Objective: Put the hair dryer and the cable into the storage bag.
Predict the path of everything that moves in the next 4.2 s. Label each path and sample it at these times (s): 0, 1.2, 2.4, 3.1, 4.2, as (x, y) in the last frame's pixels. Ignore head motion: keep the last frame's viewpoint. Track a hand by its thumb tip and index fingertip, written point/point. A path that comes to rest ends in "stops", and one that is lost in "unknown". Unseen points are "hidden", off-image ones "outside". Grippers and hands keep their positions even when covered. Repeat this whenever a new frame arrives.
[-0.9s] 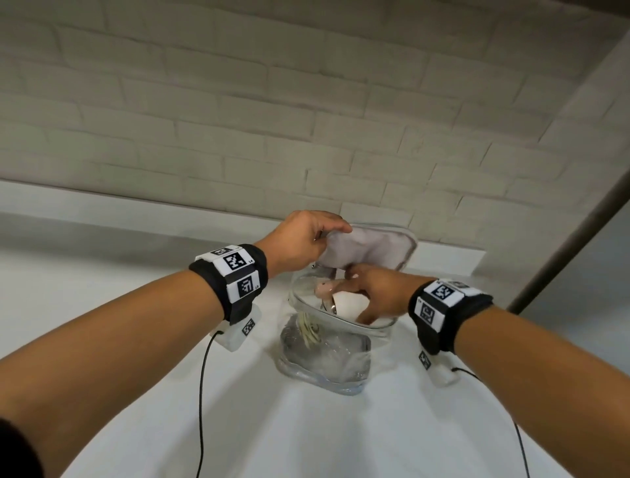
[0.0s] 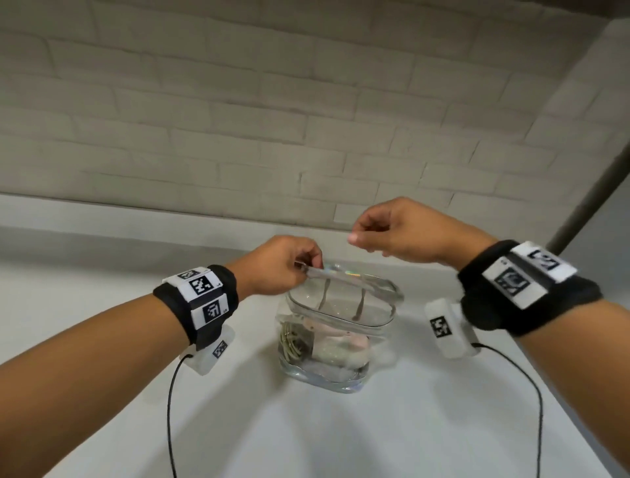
left hand: (302, 276)/(317, 273) (278, 304)/(285, 311) (375, 314)/(351, 297) (374, 339)/(380, 296) (390, 309)/(368, 281)
right hand: (347, 240)/(353, 243) (295, 323)/(308, 271) (409, 281)/(398, 262) (377, 286)/(372, 288) (359, 333)/(367, 349)

